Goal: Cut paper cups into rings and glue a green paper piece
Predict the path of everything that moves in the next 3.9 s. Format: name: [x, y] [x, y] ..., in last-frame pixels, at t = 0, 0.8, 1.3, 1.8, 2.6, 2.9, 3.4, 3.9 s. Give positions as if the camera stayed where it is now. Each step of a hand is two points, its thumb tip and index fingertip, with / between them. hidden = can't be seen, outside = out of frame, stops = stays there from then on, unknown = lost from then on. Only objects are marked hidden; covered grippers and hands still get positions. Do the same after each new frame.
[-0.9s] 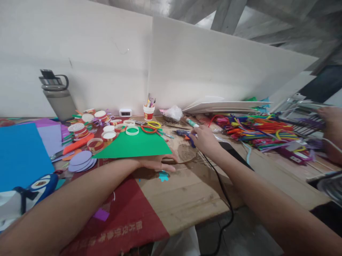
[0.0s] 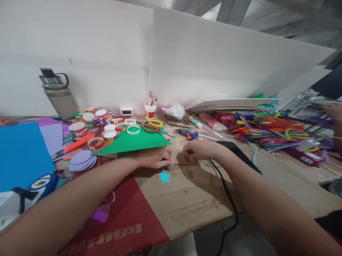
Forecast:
green paper sheet: [135, 142] [134, 144] [133, 144] [134, 146] [136, 137] [136, 137] [135, 133] [138, 132]
thin brown string: [180, 164] [182, 164] [183, 163] [181, 163] [173, 162] stops
left hand: [174, 164]/[168, 170] [178, 164]/[169, 169] [176, 164]/[179, 160] [175, 164]/[176, 167] [172, 163]/[167, 159] [171, 164]/[166, 159] [167, 159]/[159, 159] [168, 157]/[155, 163]
right hand: [194, 159]/[192, 160] [190, 164]/[190, 161] [192, 162]/[191, 161] [192, 161]/[190, 162] [175, 162]/[174, 160] [181, 163]/[180, 162] [182, 152]/[183, 153] [182, 155]/[187, 163]

